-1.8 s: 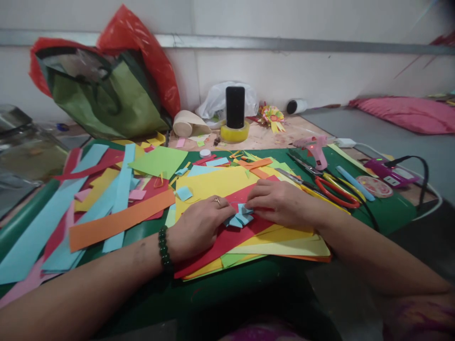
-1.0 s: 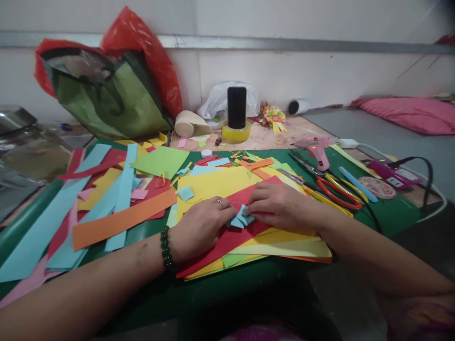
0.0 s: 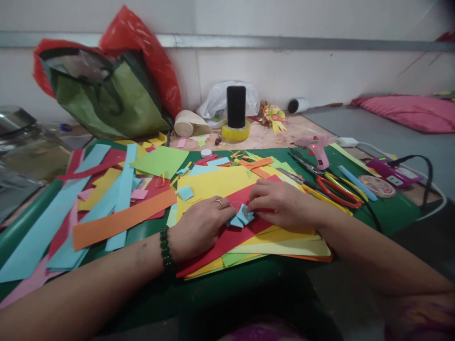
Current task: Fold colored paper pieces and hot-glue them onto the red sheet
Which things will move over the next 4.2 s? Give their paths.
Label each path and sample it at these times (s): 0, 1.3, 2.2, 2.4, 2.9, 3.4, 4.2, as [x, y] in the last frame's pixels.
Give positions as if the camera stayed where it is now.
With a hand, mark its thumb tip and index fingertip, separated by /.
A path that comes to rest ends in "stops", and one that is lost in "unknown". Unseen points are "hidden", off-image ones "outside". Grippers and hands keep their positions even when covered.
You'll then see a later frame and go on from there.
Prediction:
blue folded-paper rosette: [242, 217] [241, 217] [242, 216] [241, 216] [230, 221] [236, 223] [234, 214]
left hand: [223, 219]/[233, 222] [222, 218]/[234, 221] [221, 218]/[237, 216] [220, 219]/[235, 211] [219, 212]/[233, 214] [224, 214]/[237, 217] [212, 205]/[231, 204]
right hand: [253, 210]/[246, 216] [255, 209]/[247, 215] [261, 205]/[243, 211] [260, 208]/[247, 207] [249, 222]/[243, 225] [255, 220]/[241, 227] [257, 215]/[245, 220]

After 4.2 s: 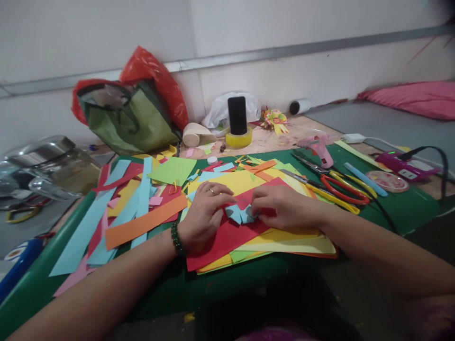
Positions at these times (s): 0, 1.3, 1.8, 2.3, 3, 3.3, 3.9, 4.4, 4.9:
pink hot glue gun: [318, 146] [321, 143] [309, 162] [286, 197] [276, 198] [277, 198] [327, 146] [321, 146] [318, 149]
left hand: [219, 207]/[237, 205] [225, 224]/[242, 223] [225, 224]/[243, 222] [225, 222]/[239, 223] [225, 224]/[239, 224] [225, 225]/[238, 224] [224, 224]/[239, 225] [229, 227]/[238, 225] [233, 228]/[240, 222]
right hand: [262, 215]/[251, 220] [315, 158]/[336, 167] unknown

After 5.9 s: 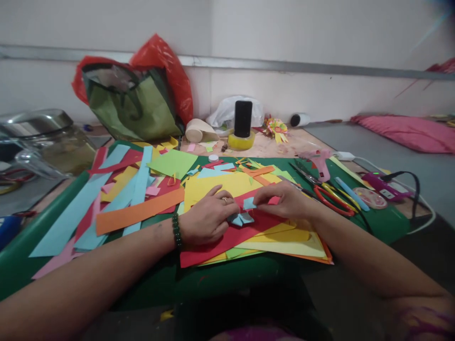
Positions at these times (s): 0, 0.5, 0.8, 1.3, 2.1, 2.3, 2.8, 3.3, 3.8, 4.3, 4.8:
small folded blue paper piece: [249, 204] [247, 211] [248, 213] [247, 212] hidden hidden hidden hidden hidden hidden hidden
left hand: [224, 222]/[238, 220] [224, 222]/[243, 216] [225, 222]/[244, 219] [224, 221]/[237, 221] [223, 223]/[237, 222] [222, 223]/[237, 222] [222, 223]/[236, 222] [223, 222]/[236, 222] [223, 222]/[238, 222] [219, 205]/[235, 206] [221, 209]/[236, 212]
right hand: [257, 207]/[253, 209] [255, 213]/[252, 218] [256, 213]/[247, 215] [255, 211]/[249, 218] [255, 213]/[249, 218] [256, 213]/[250, 219] [261, 210]/[246, 219] [260, 208]/[246, 217] [260, 206]/[244, 216] [258, 206]/[242, 216] [259, 203]/[246, 213]

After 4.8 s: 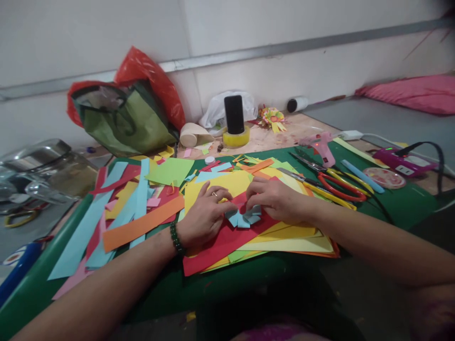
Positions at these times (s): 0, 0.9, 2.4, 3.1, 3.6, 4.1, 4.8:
pink hot glue gun: [320, 146] [320, 146] [320, 146] [318, 144] [317, 144] [284, 181] [271, 193]
left hand: [220, 212]/[236, 213] [225, 213]/[237, 216] [225, 217]/[241, 211] [227, 221]/[239, 218] [226, 224]/[237, 220] stops
right hand: [258, 201]/[246, 213] [252, 226]/[246, 228] [253, 215]/[253, 214] unknown

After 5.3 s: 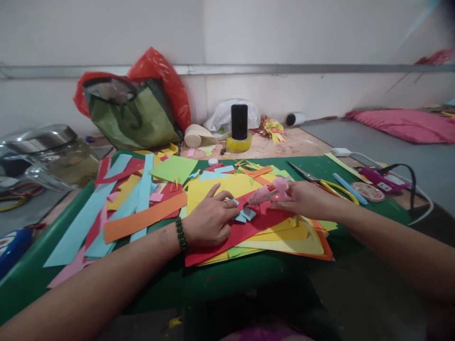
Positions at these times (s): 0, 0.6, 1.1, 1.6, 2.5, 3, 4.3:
pink hot glue gun: [273, 192] [275, 187] [333, 143] [324, 150] [311, 160] stops
small folded blue paper piece: hidden hidden hidden hidden [202, 158] [247, 206] [247, 205]
right hand: [267, 205]/[295, 207] [270, 199]/[296, 202] [313, 152]/[324, 164] unknown

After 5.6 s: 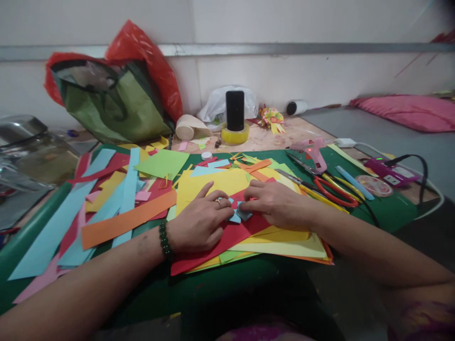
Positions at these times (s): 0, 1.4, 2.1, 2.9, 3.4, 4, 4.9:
blue folded-paper rosette: [240, 212] [235, 208] [244, 203] [242, 196] [242, 191] [241, 196] [244, 189]
left hand: [219, 224]/[233, 222] [204, 195]/[220, 193] [201, 188]/[216, 184] [244, 190]/[230, 168] [246, 193]/[237, 191] [241, 198]/[239, 197] [245, 198]/[242, 189]
right hand: [256, 207]/[241, 211] [259, 191]/[242, 202] [261, 187]/[250, 198] [249, 183]/[248, 174] [247, 182]/[245, 167] [245, 193]/[240, 174] [247, 187]/[245, 167]

